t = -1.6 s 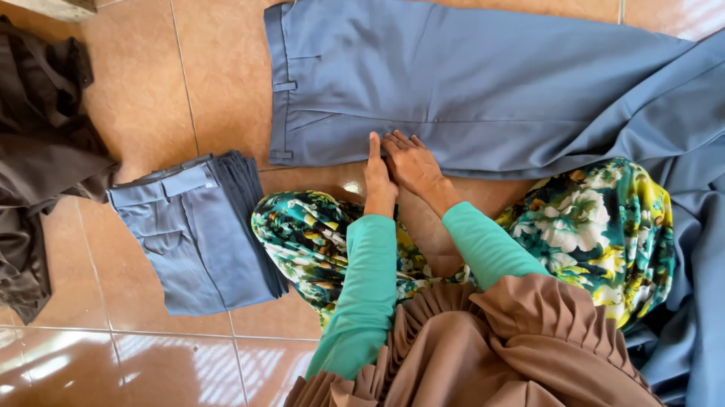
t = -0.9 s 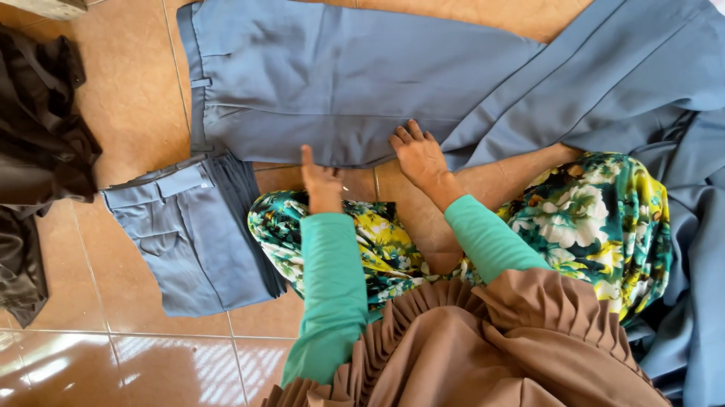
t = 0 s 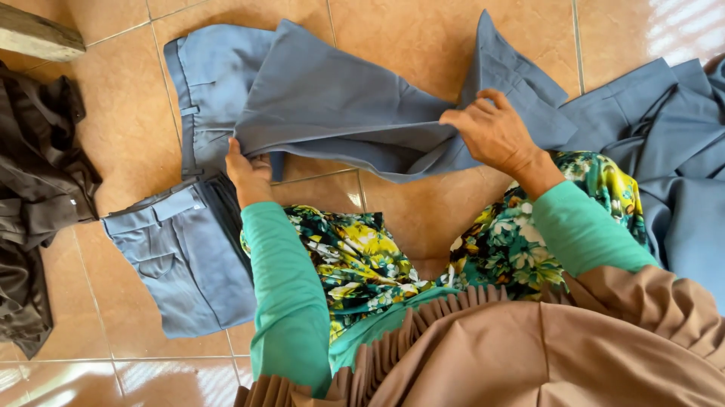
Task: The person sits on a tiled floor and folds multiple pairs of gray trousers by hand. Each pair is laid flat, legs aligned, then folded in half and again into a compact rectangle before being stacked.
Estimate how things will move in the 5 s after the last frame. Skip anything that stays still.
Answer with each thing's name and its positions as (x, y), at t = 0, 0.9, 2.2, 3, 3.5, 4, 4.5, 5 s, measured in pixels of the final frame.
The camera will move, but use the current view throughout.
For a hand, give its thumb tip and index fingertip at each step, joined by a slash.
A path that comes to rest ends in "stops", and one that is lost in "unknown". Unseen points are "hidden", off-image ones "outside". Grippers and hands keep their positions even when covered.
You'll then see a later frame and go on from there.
gray-blue trousers: (340, 107) (307, 103) (347, 113) (343, 117) (420, 90) (377, 98) (369, 106) (375, 118)
left hand: (227, 133)/(242, 141) (215, 105)/(233, 106) (353, 136)/(335, 118) (353, 133)/(332, 118) (502, 146)/(510, 114) (347, 114)/(370, 114) (359, 135)/(344, 109) (371, 150)/(363, 124)
right hand: (460, 119)/(442, 116) (460, 133)/(447, 116) (511, 104)/(528, 84) (502, 91)/(517, 84) unknown

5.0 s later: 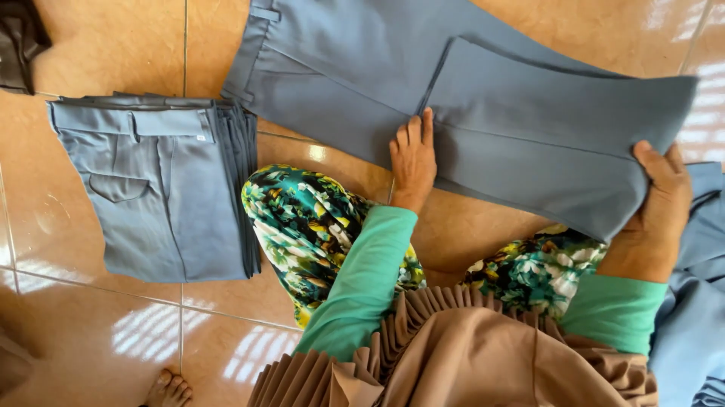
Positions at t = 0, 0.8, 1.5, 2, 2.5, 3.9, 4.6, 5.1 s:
gray-blue trousers: (453, 113) (461, 112) (476, 100) (484, 110) (537, 72) (534, 100) (508, 116) (400, 103)
left hand: (421, 140)/(428, 111) (384, 132)/(375, 122) (387, 144)/(362, 133) (407, 145)/(403, 129) (634, 119)/(606, 52) (539, 180)/(551, 152) (443, 116)/(422, 107) (313, 76)/(288, 73)
right hand: (634, 147)/(644, 124) (474, 149)/(479, 127) (477, 176)/(508, 138) (496, 195)/(505, 158) (523, 173)/(521, 166) (599, 97)/(627, 73) (547, 157)/(563, 159) (464, 116)/(480, 97)

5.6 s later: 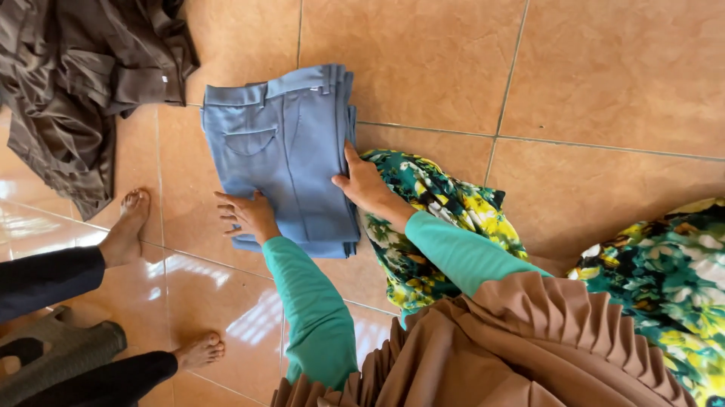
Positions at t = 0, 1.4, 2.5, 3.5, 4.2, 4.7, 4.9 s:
left hand: (259, 195)/(212, 193) outside outside outside (717, 185)/outside outside outside
right hand: (339, 175)/(347, 144) outside outside outside outside outside outside

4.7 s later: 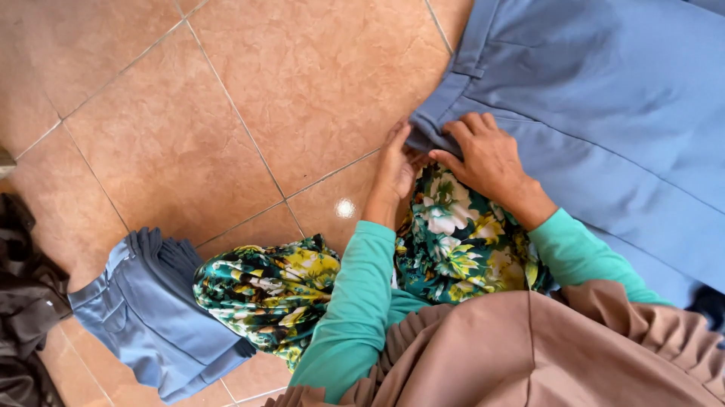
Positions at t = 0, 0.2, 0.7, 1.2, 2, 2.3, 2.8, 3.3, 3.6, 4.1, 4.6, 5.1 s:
gray-blue trousers: (589, 113) (571, 112) (441, 102) (353, 126) (281, 154) (279, 147) (274, 156) (231, 138) (181, 125) (242, 171) (238, 164) (241, 161)
left hand: (414, 125)/(411, 112) (431, 112)/(414, 96) (313, 145)/(296, 138) (279, 178)/(298, 184) (250, 202)/(273, 210) (186, 203)/(218, 210) (241, 198)/(269, 208) (172, 159)/(194, 150) (98, 160)/(113, 146) (167, 231)/(174, 246) (259, 164)/(241, 152) (246, 157)/(228, 149)
right hand: (439, 154)/(446, 129) (441, 159)/(444, 125) (368, 164)/(345, 145) (313, 189)/(293, 180) (311, 199)/(295, 185) (345, 182)/(334, 174) (340, 184)/(342, 187) (392, 117)/(390, 121) (379, 45)/(365, 38) (358, 174)/(368, 161) (373, 142)/(387, 124) (359, 121)/(374, 96)

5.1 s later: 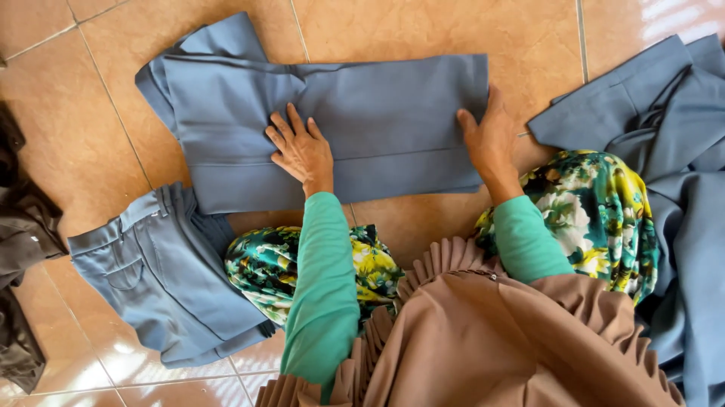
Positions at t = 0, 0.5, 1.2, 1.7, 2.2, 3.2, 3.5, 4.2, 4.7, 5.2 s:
gray-blue trousers: (323, 130) (342, 126) (347, 121) (371, 118) (386, 96) (398, 98) (431, 106) (367, 124) (357, 121) (355, 120)
left hand: (308, 121)/(288, 107) (312, 110)/(301, 102) (318, 60)/(310, 57) (379, 136)/(362, 121) (491, 102)/(503, 92) (383, 150)/(375, 127) (466, 158)/(459, 128) (308, 168)/(291, 158) (338, 122)/(318, 98) (332, 120)/(310, 99)
right hand: (462, 112)/(487, 86) (495, 117)/(522, 62) (511, 108)/(545, 61) (550, 82)/(557, 67) (522, 31)/outside unknown

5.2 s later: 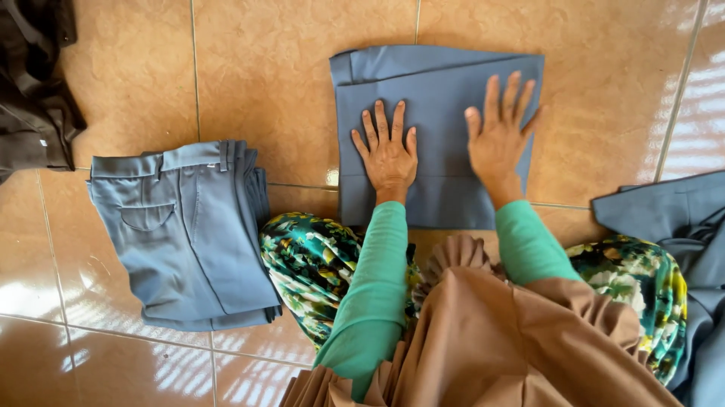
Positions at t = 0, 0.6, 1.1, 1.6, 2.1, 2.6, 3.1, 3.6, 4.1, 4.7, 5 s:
gray-blue trousers: (436, 136) (444, 125) (452, 146) (405, 169) (458, 138) (464, 139) (467, 140) (459, 140) (288, 185) (203, 230) (193, 235)
left hand: (412, 128)/(399, 101) (382, 167)/(346, 150) (407, 196)/(379, 191) (438, 177)/(398, 140) (466, 193)/(453, 166) (468, 197)/(456, 169) (423, 227)/(393, 213) (421, 200)/(395, 197) (237, 250)/(223, 233) (206, 307)/(203, 305) (185, 312)/(142, 336)
right hand: (472, 109)/(496, 80) (509, 136)/(516, 107) (478, 226)/(490, 170) (471, 225)/(468, 210) (519, 192)/(536, 176) (492, 139)/(513, 105) (517, 129)/(565, 102) (525, 127)/(543, 114) (342, 110)/(363, 64) (248, 207)/(262, 168) (251, 200)/(259, 163)

